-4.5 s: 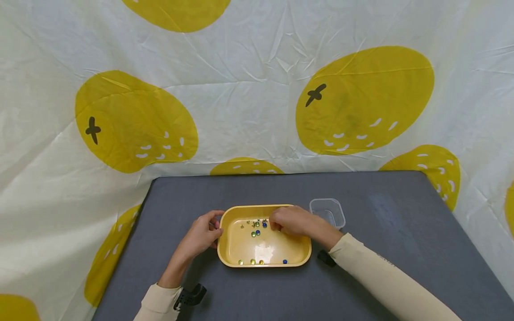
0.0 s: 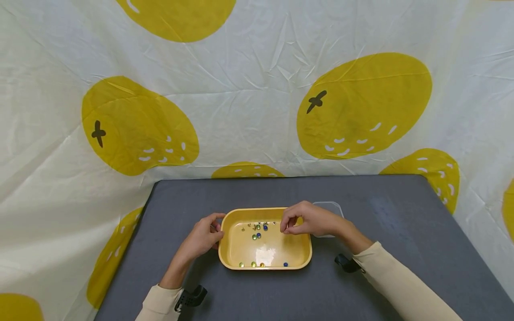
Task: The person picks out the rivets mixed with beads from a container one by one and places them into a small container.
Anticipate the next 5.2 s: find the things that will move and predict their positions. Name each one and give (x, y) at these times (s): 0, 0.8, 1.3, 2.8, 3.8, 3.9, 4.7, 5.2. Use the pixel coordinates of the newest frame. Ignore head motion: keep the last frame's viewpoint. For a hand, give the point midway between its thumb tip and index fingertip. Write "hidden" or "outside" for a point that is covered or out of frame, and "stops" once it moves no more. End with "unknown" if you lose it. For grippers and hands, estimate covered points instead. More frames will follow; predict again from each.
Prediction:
small metal rivet: (284, 233) (290, 230) (296, 229) (307, 226) (316, 222) (317, 222) (323, 218) (325, 217)
right hand: (289, 234) (296, 232) (303, 230) (315, 227) (325, 224) (326, 224) (331, 221) (333, 220)

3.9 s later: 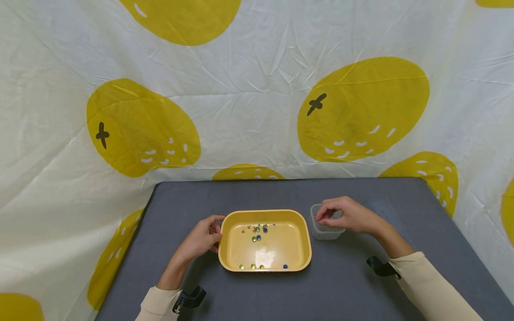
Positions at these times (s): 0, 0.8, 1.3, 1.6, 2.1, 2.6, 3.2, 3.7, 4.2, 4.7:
small metal rivet: (317, 222) (323, 219) (325, 218) (327, 216) (329, 217) (331, 217) (331, 215) hidden hidden hidden
right hand: (326, 225) (332, 221) (333, 220) (336, 220) (338, 219) (339, 220) (339, 218) (338, 217) (336, 217) (329, 219)

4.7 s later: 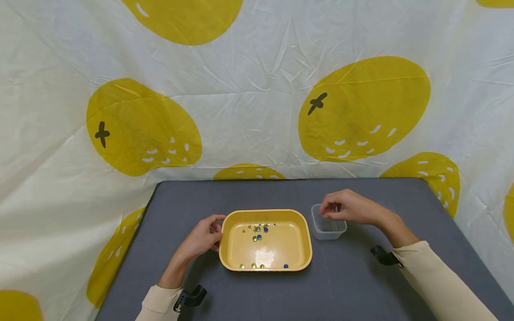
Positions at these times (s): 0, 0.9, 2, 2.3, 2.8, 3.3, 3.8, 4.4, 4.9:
right hand: (329, 219) (312, 219) (294, 225) (291, 226) (286, 229) (284, 231) (283, 236) (283, 240) (286, 242)

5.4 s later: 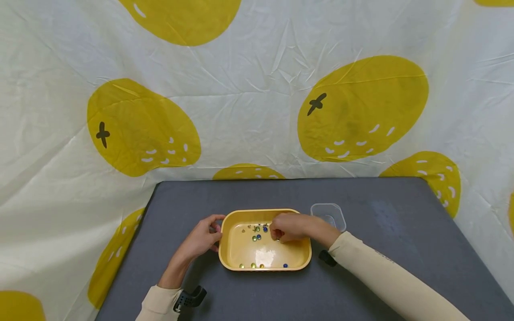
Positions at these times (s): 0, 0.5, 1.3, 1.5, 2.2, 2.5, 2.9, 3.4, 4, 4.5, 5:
small metal rivet: hidden hidden hidden hidden (279, 243) (281, 243) (282, 241) (285, 238) (289, 235) (293, 232) (296, 230)
right hand: (284, 241) (284, 240) (286, 244) (287, 243) (287, 242) (287, 244) (289, 242) (293, 240) (297, 237) (300, 235) (303, 233)

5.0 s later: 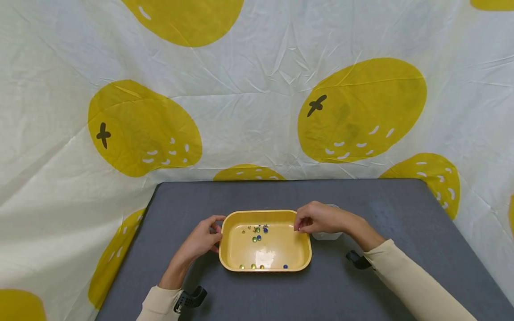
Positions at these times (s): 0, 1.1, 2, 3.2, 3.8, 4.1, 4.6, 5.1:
small metal rivet: (296, 231) (307, 227) (314, 225) (323, 226) (326, 222) stops
right hand: (303, 234) (312, 229) (321, 227) (331, 228) (333, 225) stops

